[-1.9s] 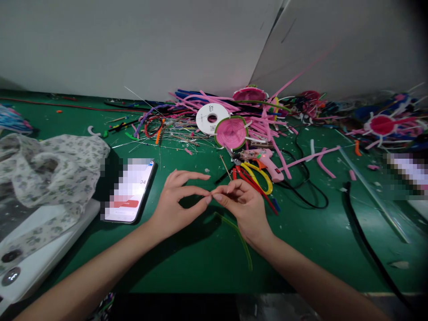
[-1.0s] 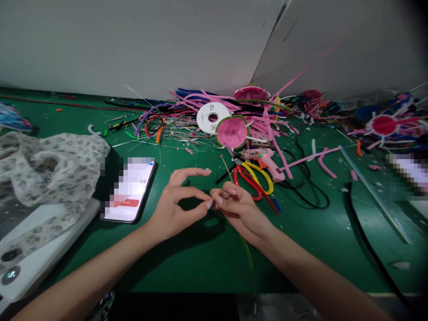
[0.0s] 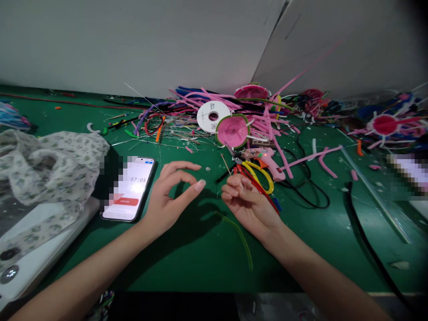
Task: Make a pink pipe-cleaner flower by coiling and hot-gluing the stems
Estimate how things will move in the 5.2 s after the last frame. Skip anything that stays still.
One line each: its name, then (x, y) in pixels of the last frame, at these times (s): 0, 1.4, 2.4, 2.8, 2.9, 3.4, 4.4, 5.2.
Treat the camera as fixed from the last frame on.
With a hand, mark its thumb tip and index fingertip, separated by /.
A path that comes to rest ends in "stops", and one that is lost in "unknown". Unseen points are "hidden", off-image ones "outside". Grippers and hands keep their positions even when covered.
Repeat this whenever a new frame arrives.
left hand: (201, 185)/(197, 190) (197, 178)/(198, 198) (168, 162)/(206, 159) (178, 170)/(215, 172) (178, 170)/(215, 172) (177, 169)/(215, 171) (174, 167)/(177, 160) (183, 168)/(193, 140)
right hand: (234, 187)/(246, 186) (235, 182)/(240, 180) (238, 175)/(235, 189) (225, 193)/(222, 189) (226, 192)/(221, 187) (229, 191)/(220, 181) (276, 163)/(271, 164) (277, 164)/(271, 168)

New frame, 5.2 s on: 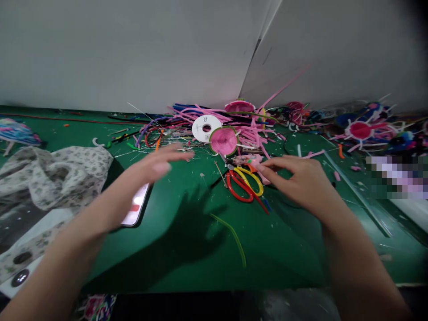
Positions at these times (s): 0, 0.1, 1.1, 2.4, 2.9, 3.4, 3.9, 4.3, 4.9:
left hand: (178, 171)/(186, 149) (184, 169)/(183, 142) (204, 185)/(204, 173) (205, 190)/(209, 176) (207, 195)/(205, 170) (203, 193)/(199, 192) (201, 191)/(199, 193) (202, 193)/(200, 195) (199, 194)/(197, 197)
right hand: (259, 167)/(256, 171) (258, 162)/(254, 168) (263, 171)/(270, 168) (212, 188)/(214, 187) (217, 189)/(217, 186) (215, 201)/(214, 198) (253, 213)/(253, 218) (258, 191)/(255, 192) (214, 189)/(213, 190)

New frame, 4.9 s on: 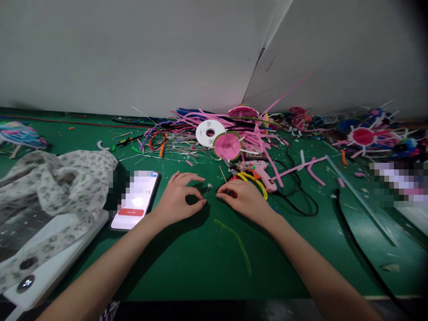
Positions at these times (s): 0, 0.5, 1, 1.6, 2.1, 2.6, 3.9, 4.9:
left hand: (203, 200)/(201, 203) (202, 198)/(196, 197) (198, 192)/(197, 189) (198, 189)/(197, 191) (197, 191)/(199, 191) (203, 200)/(203, 202) (197, 202)/(196, 205) (198, 191)/(196, 194)
right hand: (218, 195)/(217, 195) (216, 199)/(220, 199) (210, 200)/(215, 202) (210, 202)/(214, 210) (211, 204)/(214, 210) (219, 194)/(227, 202) (219, 197)/(217, 191) (207, 207)/(212, 211)

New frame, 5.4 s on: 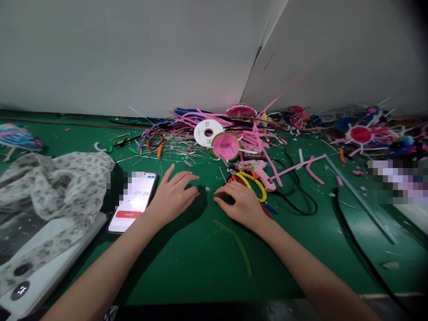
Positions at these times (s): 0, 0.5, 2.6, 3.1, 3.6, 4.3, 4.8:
long pink pipe cleaner: hidden hidden hidden (282, 177) (291, 240) (303, 235) (289, 227)
right hand: (217, 197)/(217, 196) (224, 188)/(225, 185) (256, 172)/(258, 163) (257, 197)/(248, 170) (231, 210)/(229, 206) (229, 204)/(230, 206) (224, 203)/(225, 202)

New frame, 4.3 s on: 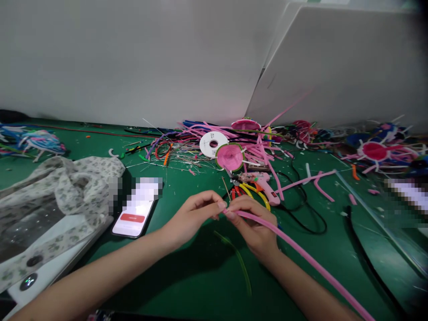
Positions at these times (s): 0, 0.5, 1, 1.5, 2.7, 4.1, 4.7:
long pink pipe cleaner: (300, 250) (286, 241) (299, 225) (300, 226) (299, 233) (268, 196) (281, 202)
left hand: (228, 204)/(224, 213) (222, 203)/(215, 221) (215, 202)/(210, 223) (221, 214)/(208, 231) (214, 205)/(207, 221) (207, 200)/(208, 195) (206, 201)/(207, 197)
right hand: (227, 213)/(228, 215) (223, 212)/(224, 212) (221, 210)/(222, 213) (217, 217)/(219, 222) (218, 214)/(220, 215) (212, 196)/(212, 197) (212, 198)/(214, 199)

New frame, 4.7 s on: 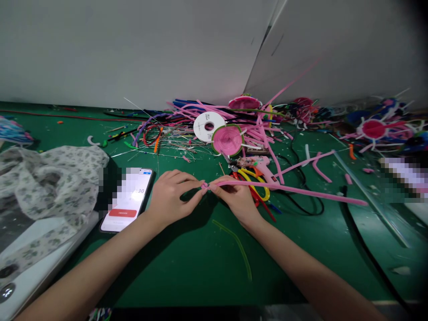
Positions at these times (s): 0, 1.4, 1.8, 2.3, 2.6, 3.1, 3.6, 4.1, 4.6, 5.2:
long pink pipe cleaner: (286, 188) (280, 190) (291, 193) (293, 209) (295, 204) (289, 173) (275, 164) (193, 129) (199, 147) (175, 166)
right hand: (210, 187)/(212, 188) (209, 185)/(210, 186) (210, 186)/(210, 185) (209, 187)/(208, 188) (209, 186)/(209, 188) (214, 184)/(214, 181) (218, 181)/(221, 173) (200, 171)/(195, 160) (200, 164)/(198, 160) (213, 182)/(192, 176)

